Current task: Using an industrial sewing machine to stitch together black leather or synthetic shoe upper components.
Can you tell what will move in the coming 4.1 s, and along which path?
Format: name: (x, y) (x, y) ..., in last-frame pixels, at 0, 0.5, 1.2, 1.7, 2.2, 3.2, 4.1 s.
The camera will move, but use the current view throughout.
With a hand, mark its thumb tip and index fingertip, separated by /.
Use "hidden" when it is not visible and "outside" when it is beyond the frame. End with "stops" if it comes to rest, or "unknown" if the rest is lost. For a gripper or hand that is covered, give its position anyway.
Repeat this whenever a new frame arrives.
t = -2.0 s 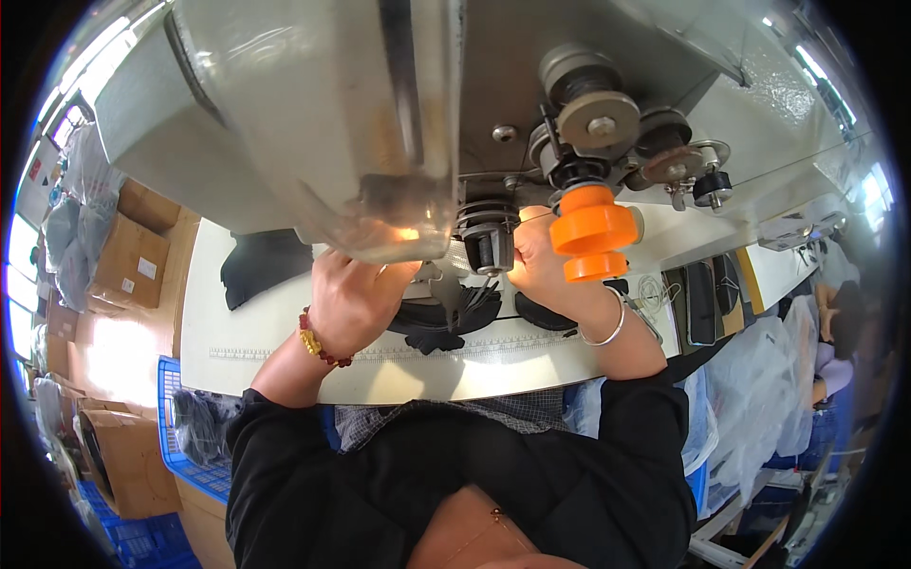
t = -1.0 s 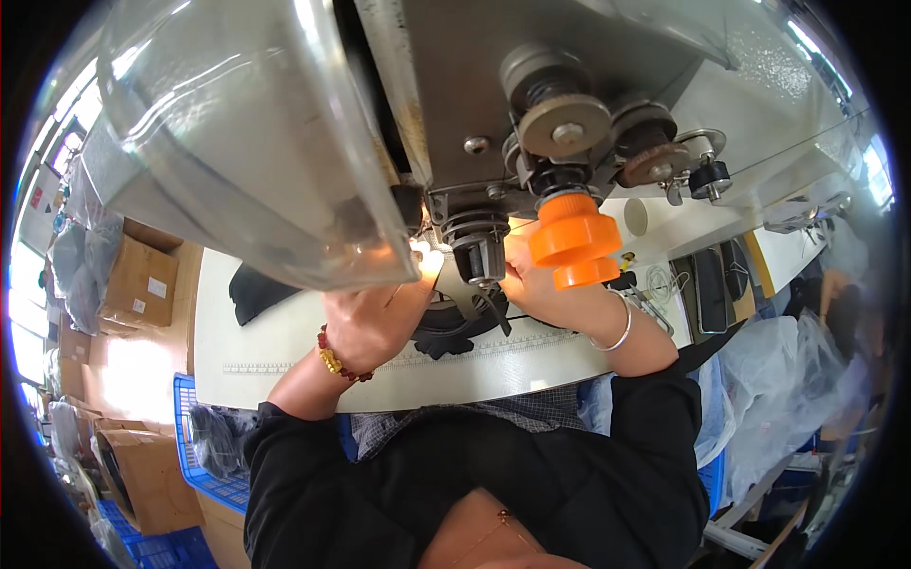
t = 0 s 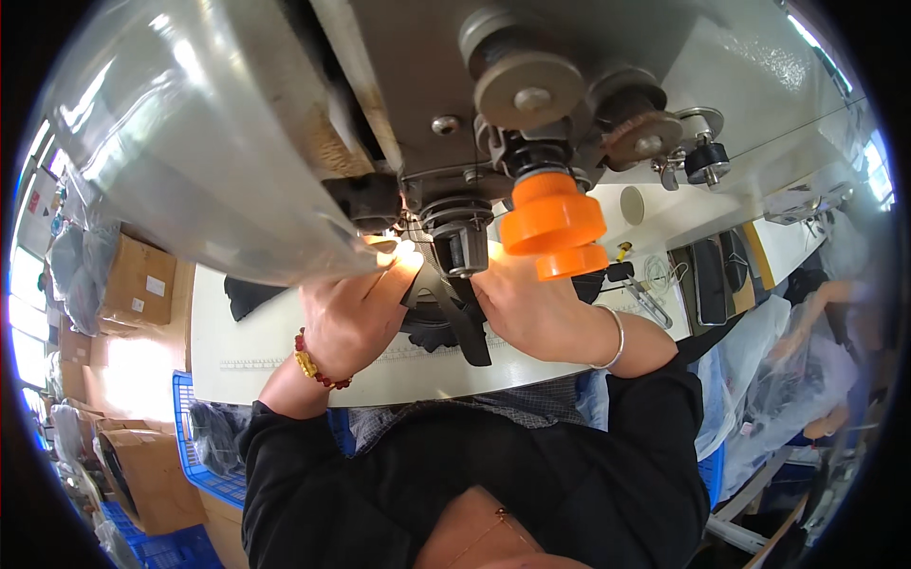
black winged leather shoe piece: (427, 282) (433, 285) (421, 300) (423, 280) (424, 270) (422, 270) (429, 262)
black half-oval leather panel: (464, 316) (452, 306) (439, 313) (436, 283) (433, 273) hidden hidden
left hand: (389, 294)/(410, 264) (395, 281)/(380, 283) (393, 290)/(407, 264) (396, 281)/(396, 262) (393, 278)/(397, 269) (400, 282)/(418, 261) (406, 268)/(408, 257)
right hand: (483, 290)/(461, 269) (466, 286)/(442, 267) (469, 294)/(445, 277) (460, 287)/(439, 274) (469, 270)/(445, 252) (471, 265)/(457, 239) (467, 267)/(447, 255)

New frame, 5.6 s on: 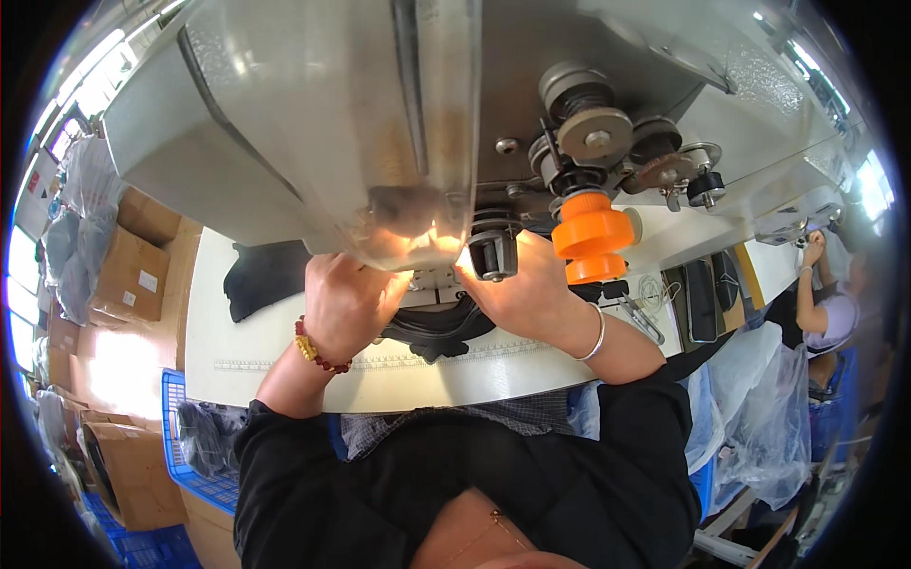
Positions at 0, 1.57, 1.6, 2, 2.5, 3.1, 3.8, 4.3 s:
black winged leather shoe piece: (427, 256) (271, 278) stops
left hand: (401, 272)/(410, 247) (242, 280)/(233, 268) (239, 282)/(229, 268) (243, 323)/(233, 304) (245, 357)/(237, 334) (391, 333)/(405, 303) (387, 315)/(390, 309) (393, 315)/(393, 306)
right hand: (464, 272)/(461, 260) (598, 336)/(595, 325) (598, 340)/(595, 329) (564, 365)/(557, 344) (381, 423)/(363, 408) (374, 462)/(361, 458) (481, 289)/(473, 284) (482, 300)/(472, 291)

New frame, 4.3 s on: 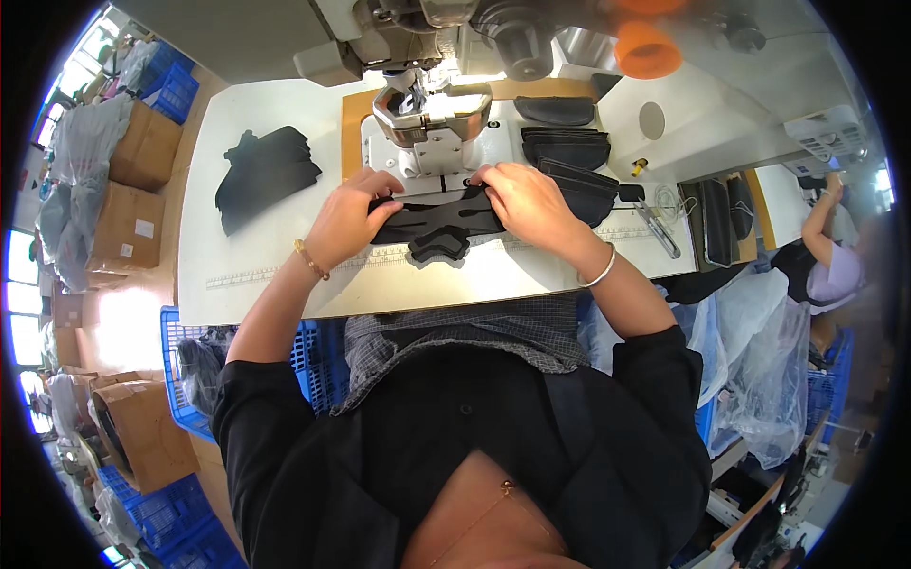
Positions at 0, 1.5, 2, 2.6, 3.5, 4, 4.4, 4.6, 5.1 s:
stack of black winged leather pieces: (436, 222) (456, 212) stops
black winged leather shoe piece: hidden (446, 213) (434, 164) (454, 161) (463, 171) (469, 163) (471, 163) (469, 166) (438, 170)
black half-oval leather panel: hidden (560, 210) (545, 188) (520, 140) hidden hidden (515, 161) (504, 178) (475, 179)
left hand: (394, 207)/(395, 198) (389, 213)/(403, 201) (402, 154)/(414, 138) (408, 148)/(420, 129) (402, 165)/(404, 154) (434, 165)/(438, 138) (434, 157)/(437, 146) (432, 162)/(423, 155) (405, 172)/(417, 144)
right hand: (491, 192)/(481, 182) (566, 233)/(574, 208) (557, 181)/(569, 175) (501, 147)/(497, 126) (487, 151)/(497, 145) (493, 148)/(509, 142) (517, 138)/(544, 141) (513, 148)/(535, 150) (488, 168)/(472, 156)

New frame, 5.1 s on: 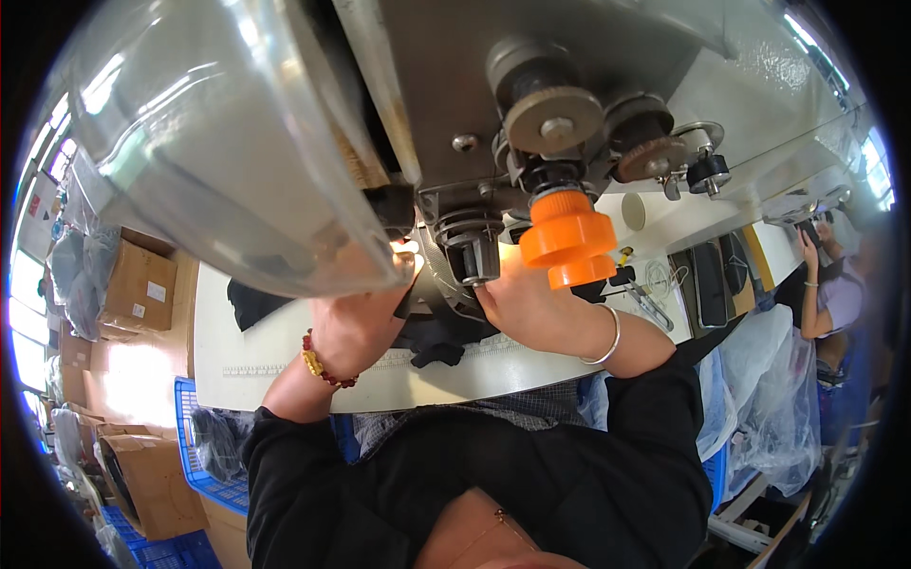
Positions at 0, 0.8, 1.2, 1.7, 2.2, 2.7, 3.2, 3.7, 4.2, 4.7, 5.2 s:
black winged leather shoe piece: (428, 293) (430, 292) (428, 299) (429, 300) (425, 286) (411, 272) (437, 290) (437, 283) (429, 258) (424, 258) (420, 249)
black half-oval leather panel: (463, 299) (459, 304) (449, 316) (443, 316) (436, 293) hidden hidden hidden hidden hidden hidden
left hand: (399, 292)/(407, 269) (400, 288)/(402, 276) (393, 280)/(396, 259) (404, 289)/(411, 261) (402, 287)/(403, 268) (398, 284)/(403, 258) (414, 296)/(426, 279) (413, 279)/(420, 265) (409, 274)/(408, 258) (394, 276)/(384, 274) (399, 262)/(396, 247)
right hand: (473, 288)/(458, 277) (482, 293)/(457, 273) (468, 283)/(447, 261) (460, 295)/(441, 277) (451, 292)/(436, 276) (476, 267)/(464, 253) (474, 269)/(452, 255) (469, 280)/(449, 266) (478, 275)/(465, 257) (463, 272)/(454, 260) (462, 259)/(457, 252)

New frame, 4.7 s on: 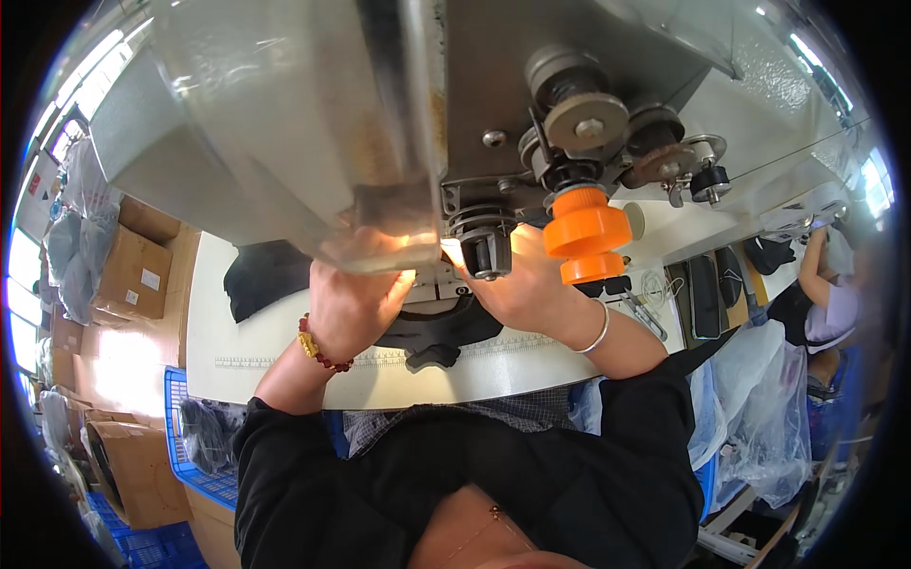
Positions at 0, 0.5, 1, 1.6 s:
black winged leather shoe piece: (427, 256) (424, 247) (365, 224) (286, 237)
left hand: (396, 273)/(387, 270) (402, 259)/(400, 243) (354, 200)/(350, 181) (259, 231)/(257, 229)
right hand: (464, 272)/(456, 259) (464, 259)/(461, 251) (561, 289)/(575, 280) (564, 326)/(570, 296)

